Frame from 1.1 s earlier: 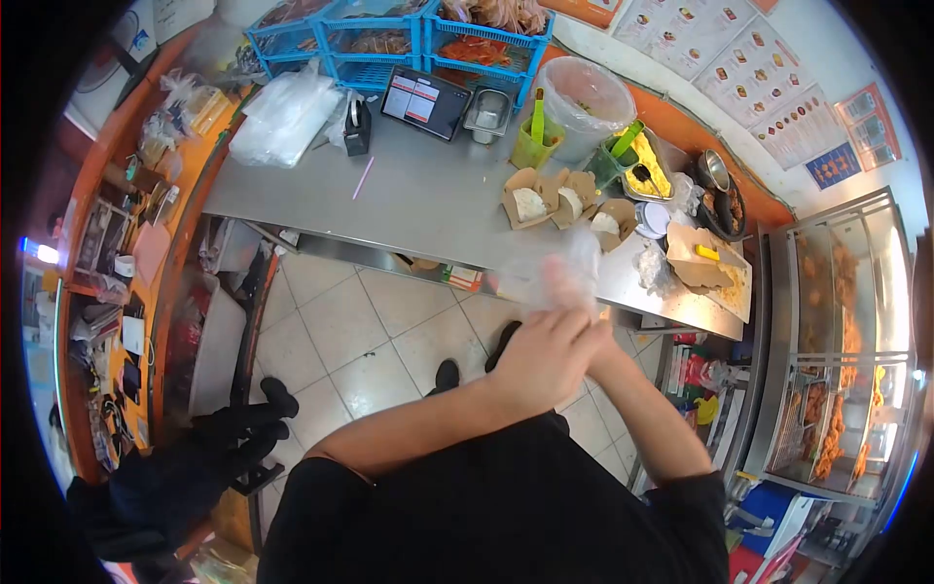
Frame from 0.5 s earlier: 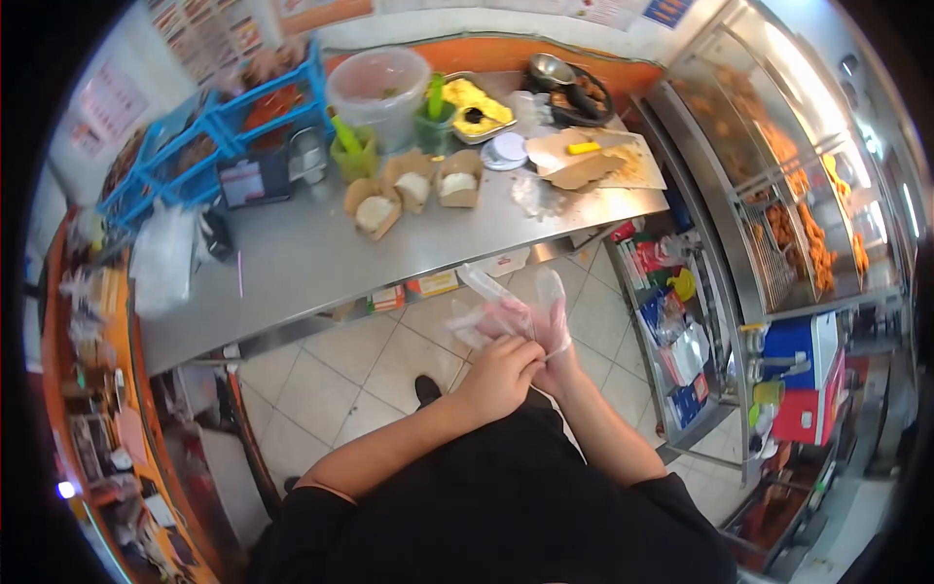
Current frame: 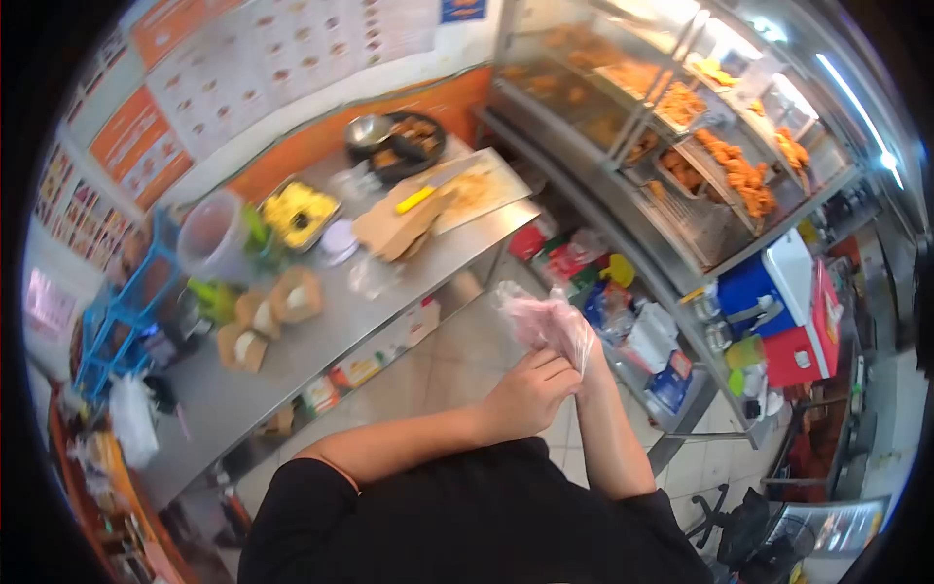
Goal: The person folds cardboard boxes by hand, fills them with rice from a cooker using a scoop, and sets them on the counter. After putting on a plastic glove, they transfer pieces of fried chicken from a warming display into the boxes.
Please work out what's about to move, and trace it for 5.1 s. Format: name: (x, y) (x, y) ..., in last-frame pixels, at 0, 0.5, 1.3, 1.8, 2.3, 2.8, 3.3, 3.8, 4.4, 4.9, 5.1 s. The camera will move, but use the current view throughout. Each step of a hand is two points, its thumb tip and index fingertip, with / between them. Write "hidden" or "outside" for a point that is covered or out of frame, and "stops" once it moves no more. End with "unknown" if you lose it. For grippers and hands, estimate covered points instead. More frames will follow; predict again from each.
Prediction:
unfolded brown cardboard box: (394, 228) (394, 228) (331, 156) (335, 121) stops
handful of fried chicken pieces: hidden hidden hidden hidden hidden (656, 99) (676, 95) (666, 96) hidden hidden hidden
left hand: (568, 386)/(576, 379) (561, 246)/(562, 227) (320, 137)/(314, 136) (387, 144)/(380, 128) (484, 170)/(478, 165) (501, 165)/(498, 164) (485, 176)/(482, 174) (500, 158)/(498, 157) (501, 163)/(500, 162) stops
right hand: (562, 285)/(524, 287) (722, 195)/(677, 156) (693, 134)/(698, 125) (658, 104)/(665, 92) (664, 115)/(663, 93) (658, 107)/(657, 98) (671, 97)/(677, 87) (661, 104)/(658, 84) unknown

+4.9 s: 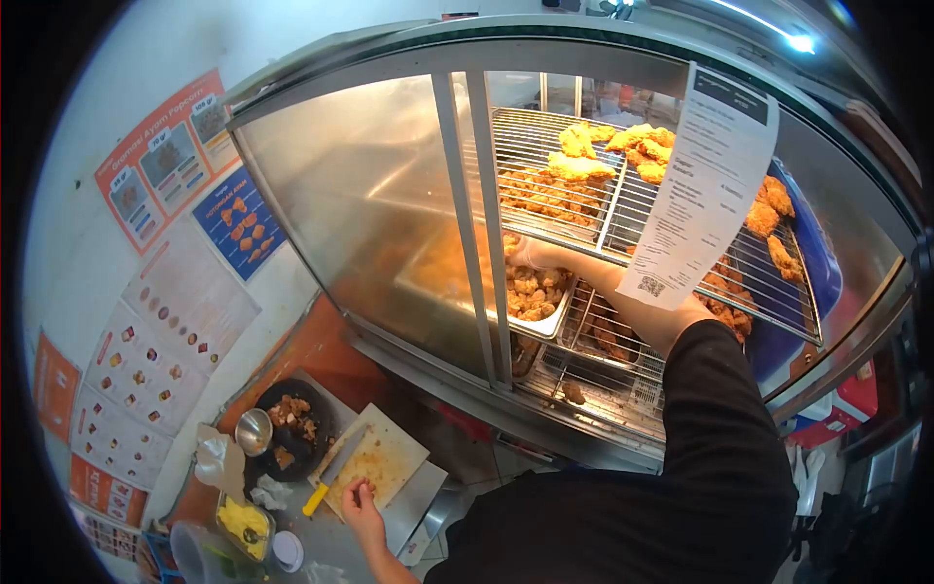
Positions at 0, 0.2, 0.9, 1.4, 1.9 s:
left hand: (363, 483)/(363, 477) (362, 489)/(363, 483) (358, 477)/(360, 473) (350, 504)/(352, 500) (347, 512)/(347, 508)

